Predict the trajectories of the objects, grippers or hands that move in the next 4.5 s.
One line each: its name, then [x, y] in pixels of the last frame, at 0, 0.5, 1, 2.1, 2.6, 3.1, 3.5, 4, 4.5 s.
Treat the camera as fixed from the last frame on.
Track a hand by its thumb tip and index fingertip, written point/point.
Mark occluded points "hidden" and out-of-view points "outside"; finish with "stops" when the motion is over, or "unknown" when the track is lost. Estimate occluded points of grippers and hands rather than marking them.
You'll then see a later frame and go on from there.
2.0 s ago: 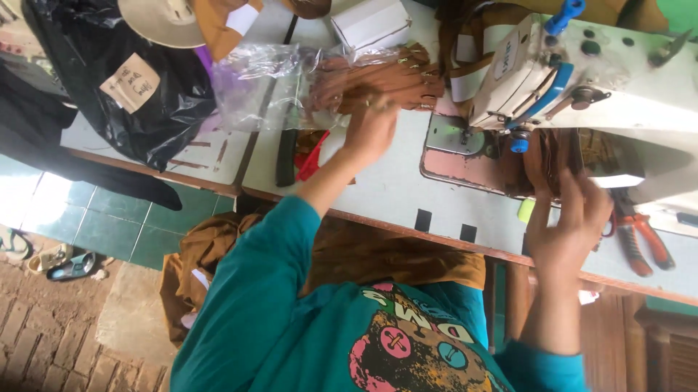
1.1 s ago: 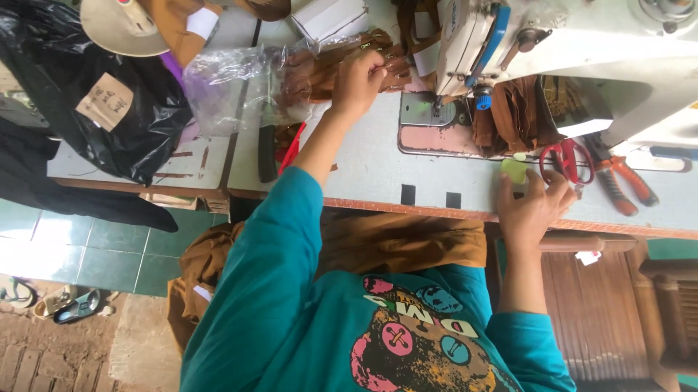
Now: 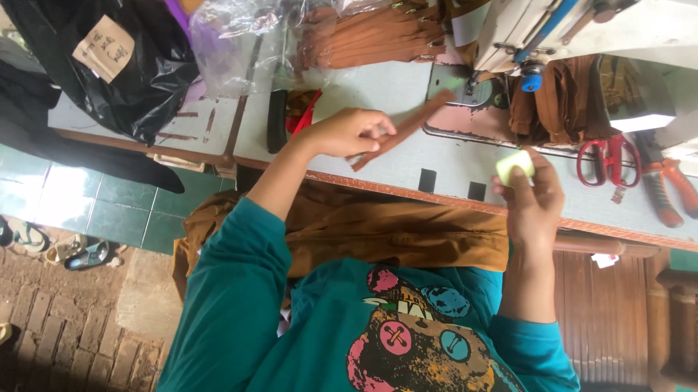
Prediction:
yellow-green tailor's chalk: [515, 167] [470, 163] [572, 198] [528, 204] [599, 223] [571, 228] [549, 219] stops
brown zipper: [404, 128] [429, 160] [471, 166] [487, 184] [478, 183] stops
left hand: [374, 149]/[394, 135] [416, 181]/[417, 167] [439, 159]/[433, 166] [454, 177]/[456, 164] [523, 193]/[533, 194] [529, 197]/[542, 197] [524, 205]/[543, 196] [515, 203]/[525, 195] [430, 179]/[433, 177]
right hand: [518, 172]/[522, 153] [477, 159]/[472, 159] [578, 198]/[580, 191] [523, 204]/[534, 204] [603, 223]/[599, 218] [574, 229]/[571, 223] [552, 219]/[550, 220] [553, 216]/[560, 206] [554, 216]/[564, 207]

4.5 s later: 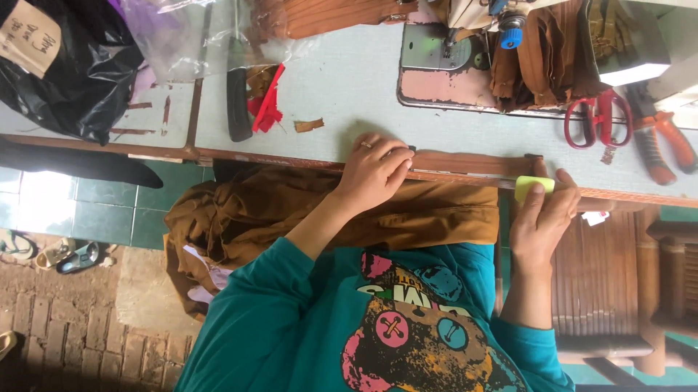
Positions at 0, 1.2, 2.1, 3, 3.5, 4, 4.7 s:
yellow-green tailor's chalk: [534, 188] [481, 163] [428, 150] [493, 146] [513, 139] [513, 141] [452, 170]
brown zipper: [458, 163] [452, 162] [470, 162] [452, 113] [451, 103] stops
left hand: [408, 158]/[411, 156] [406, 159]/[407, 161] [406, 157]/[406, 159] [408, 102]/[406, 106] [357, 32]/[370, 21] [362, 8]/outside [408, 144]/[406, 138]
right hand: [542, 188]/[552, 177] [480, 164]/[488, 159] [430, 150]/[441, 134] [502, 143]/[518, 123] [518, 137]/[533, 126] [518, 140]/[549, 123] [451, 164]/[451, 163]

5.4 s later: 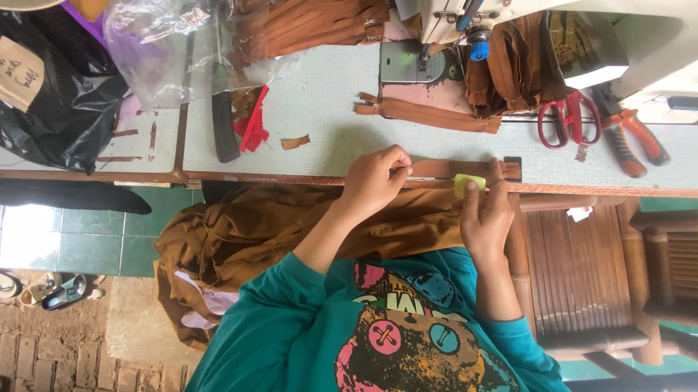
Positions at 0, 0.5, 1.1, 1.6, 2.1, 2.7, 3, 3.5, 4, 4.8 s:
yellow-green tailor's chalk: [470, 185] [483, 187] [492, 187] [491, 186] [428, 169] [409, 164] [418, 165] [407, 176] [459, 171] [465, 143]
brown zipper: [442, 169] [445, 169] [434, 169] [427, 170] [428, 169] [419, 165] [427, 165] [409, 167] [407, 165] [402, 118]
left hand: [407, 171]/[408, 164] [408, 175]/[410, 168] [393, 174]/[395, 156] [393, 172]/[393, 174] [390, 171]/[391, 171] [390, 169]/[390, 169] [392, 170]/[390, 169] [391, 169]/[391, 169] [387, 172]/[390, 172] [349, 90]/[351, 85]
right hand: [472, 184]/[486, 168] [487, 182]/[500, 165] [500, 184]/[494, 186] [500, 181]/[495, 184] [428, 169]/[437, 154] [414, 164]/[416, 148] [423, 164]/[427, 148] [409, 175]/[416, 160] [464, 168]/[467, 167] [471, 140]/[479, 144]

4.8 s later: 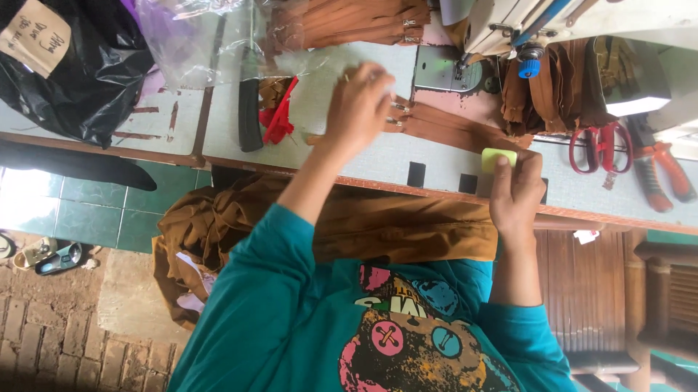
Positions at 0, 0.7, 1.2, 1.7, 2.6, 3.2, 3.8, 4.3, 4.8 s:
yellow-green tailor's chalk: [498, 161] [516, 164] [494, 209] [459, 226] [531, 210] [497, 219] [508, 224] [505, 224] [525, 211]
brown zipper: hidden hidden [466, 140] [447, 168] [486, 183] [478, 183] [474, 186] stops
left hand: [385, 93]/[389, 88] [377, 21]/[391, 21] [439, 159]/[457, 158] [417, 208]/[440, 179] [440, 182]/[452, 184] [437, 181]/[446, 182] [425, 182]/[428, 183] [421, 180]/[425, 179] [423, 179]/[426, 177]
right hand: [506, 159]/[513, 163] [524, 167]/[526, 169] [505, 201]/[503, 188] [473, 212]/[467, 224] [548, 204]/[544, 207] [513, 213]/[504, 215] [525, 206]/[514, 210] [526, 210]/[515, 216] [547, 204]/[533, 211]

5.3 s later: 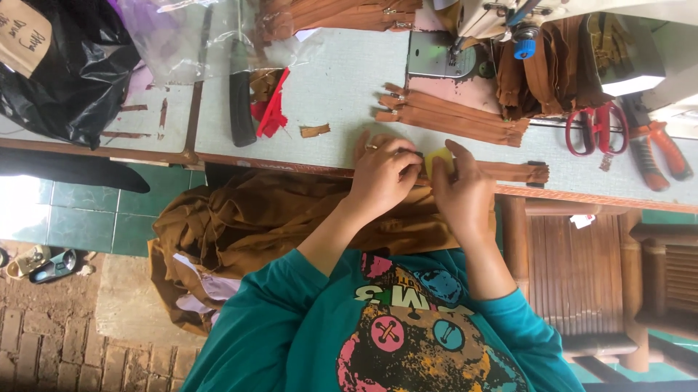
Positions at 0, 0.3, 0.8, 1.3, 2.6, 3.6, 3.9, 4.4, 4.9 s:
yellow-green tailor's chalk: [438, 161] [433, 160] [438, 175] [431, 171] [486, 135] [486, 182] [501, 190] [486, 184] [465, 187]
brown zipper: [480, 170] [477, 168] [470, 169] [470, 168] [459, 117] [466, 120] stops
brown zipper: hidden hidden hidden hidden hidden [420, 95] [468, 145] [466, 145] [450, 134]
left hand: [417, 166]/[418, 164] [415, 167]/[417, 164] [416, 167]/[417, 165] [414, 167]/[417, 165] [388, 67]/[399, 45] [412, 38]/[409, 91] [434, 182]/[447, 170] [458, 144]/[461, 135] [447, 122]/[430, 120]
right hand: [443, 160]/[449, 146] [439, 158]/[444, 145] [441, 172]/[447, 159] [435, 170]/[441, 156] [490, 135]/[492, 129] [493, 175]/[486, 177] [513, 188]/[506, 189] [497, 178]/[490, 178] [474, 177]/[471, 179]

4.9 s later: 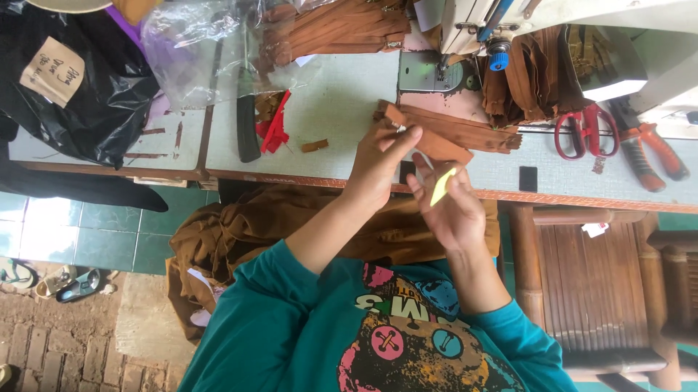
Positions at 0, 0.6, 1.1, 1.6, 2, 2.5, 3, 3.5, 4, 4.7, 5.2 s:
yellow-green tailor's chalk: [443, 186] [497, 183] [523, 184] [508, 207] [501, 212] [501, 210] [505, 210] [504, 210] [505, 211] [425, 171] [424, 165]
brown zipper: [430, 139] [457, 177] [463, 177] [458, 177] [457, 179] [458, 178] [458, 177] [457, 175] [456, 175] [476, 177] [483, 178]
left hand: [427, 129]/[414, 129] [423, 177]/[425, 170] [420, 179]/[439, 174] [488, 195]/[508, 180] [484, 200]/[508, 180] [477, 199]/[500, 179] [406, 179]/[414, 160] [411, 174]/[412, 174] [406, 176]/[407, 174] stops
right hand: [451, 176]/[449, 179] [505, 181]/[504, 186] [531, 183]/[531, 187] [513, 201]/[516, 203] [502, 207]/[504, 209] [507, 204]/[506, 207] [508, 203]/[507, 208] [513, 203]/[511, 212] [516, 204]/[513, 210] [431, 166]/[435, 154] [429, 160]/[432, 149]

